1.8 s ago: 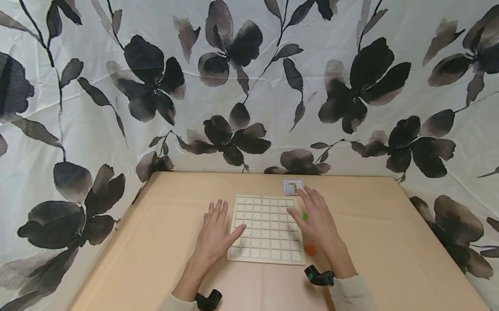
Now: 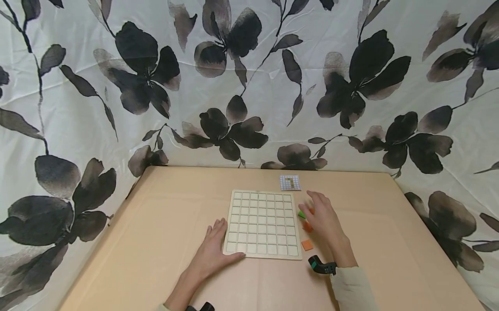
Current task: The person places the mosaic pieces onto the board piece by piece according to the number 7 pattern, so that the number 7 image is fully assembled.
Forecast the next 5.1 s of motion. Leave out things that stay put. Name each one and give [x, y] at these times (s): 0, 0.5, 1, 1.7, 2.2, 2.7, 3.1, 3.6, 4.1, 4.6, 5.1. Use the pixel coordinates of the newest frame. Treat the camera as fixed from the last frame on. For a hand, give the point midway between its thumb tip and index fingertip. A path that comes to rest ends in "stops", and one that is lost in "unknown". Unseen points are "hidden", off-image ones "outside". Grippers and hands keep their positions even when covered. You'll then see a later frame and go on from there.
orange square mosaic tile: hidden hidden [313, 211] [313, 211] [313, 209] [314, 207] [315, 205] [311, 201] [305, 201] [301, 200] [296, 199]
right hand: [303, 200] [308, 203] [312, 210] [311, 211] [311, 210] [312, 208] [313, 205] [311, 203] [305, 203] [302, 202] [297, 199]

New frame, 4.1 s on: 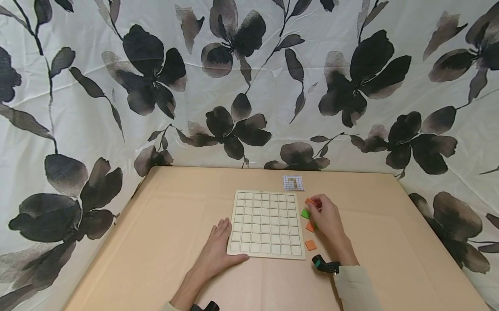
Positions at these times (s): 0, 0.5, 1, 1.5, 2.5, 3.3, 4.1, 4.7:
orange square mosaic tile: [309, 201] [305, 200] [299, 199] [289, 197] [267, 200] [260, 202] stops
right hand: [309, 203] [305, 202] [301, 200] [288, 198] [266, 200] [260, 201] stops

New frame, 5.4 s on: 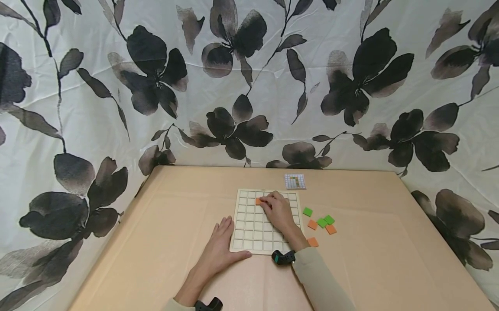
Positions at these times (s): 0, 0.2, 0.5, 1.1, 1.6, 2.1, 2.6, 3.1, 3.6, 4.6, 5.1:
right hand: [259, 202] [258, 203] [258, 202] [261, 204] [264, 201] [272, 197] [278, 196] [284, 195] [292, 194] [304, 200] [305, 208]

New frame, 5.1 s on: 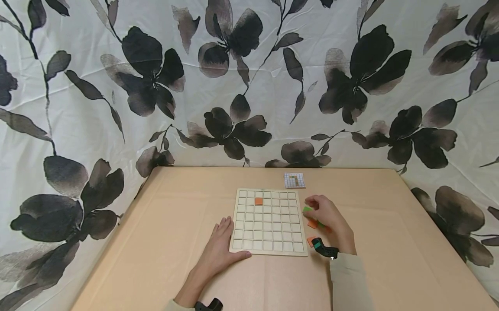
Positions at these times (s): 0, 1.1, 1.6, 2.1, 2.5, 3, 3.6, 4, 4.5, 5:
green square mosaic tile: [307, 210] [309, 207] [309, 205] [307, 201] [302, 199] [296, 197] [292, 198] [285, 198] [279, 199] [273, 200]
right hand: [304, 208] [306, 207] [307, 206] [305, 203] [301, 201] [297, 198] [291, 197] [285, 198] [280, 198] [274, 200]

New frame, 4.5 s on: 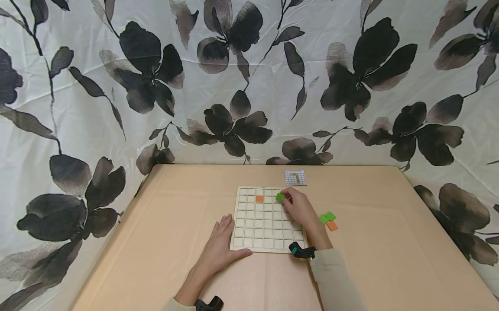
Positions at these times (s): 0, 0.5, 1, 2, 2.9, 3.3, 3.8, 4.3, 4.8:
green square mosaic tile: [280, 197] [274, 199] [270, 198] stops
right hand: [280, 197] [275, 198] [270, 198] [268, 198] [268, 198] [267, 200] [268, 200] [277, 193] [285, 192]

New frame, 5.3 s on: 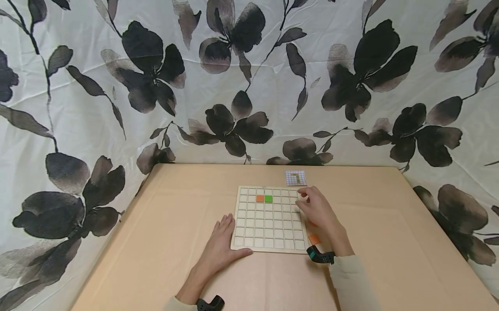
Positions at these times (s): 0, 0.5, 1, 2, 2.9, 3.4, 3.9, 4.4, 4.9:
orange square mosaic tile: hidden hidden hidden [317, 215] [309, 209] [300, 201] [292, 197] [283, 199] [280, 198]
right hand: [297, 197] [305, 203] [307, 212] [311, 218] [305, 210] [297, 202] [289, 199] [282, 199] [279, 198]

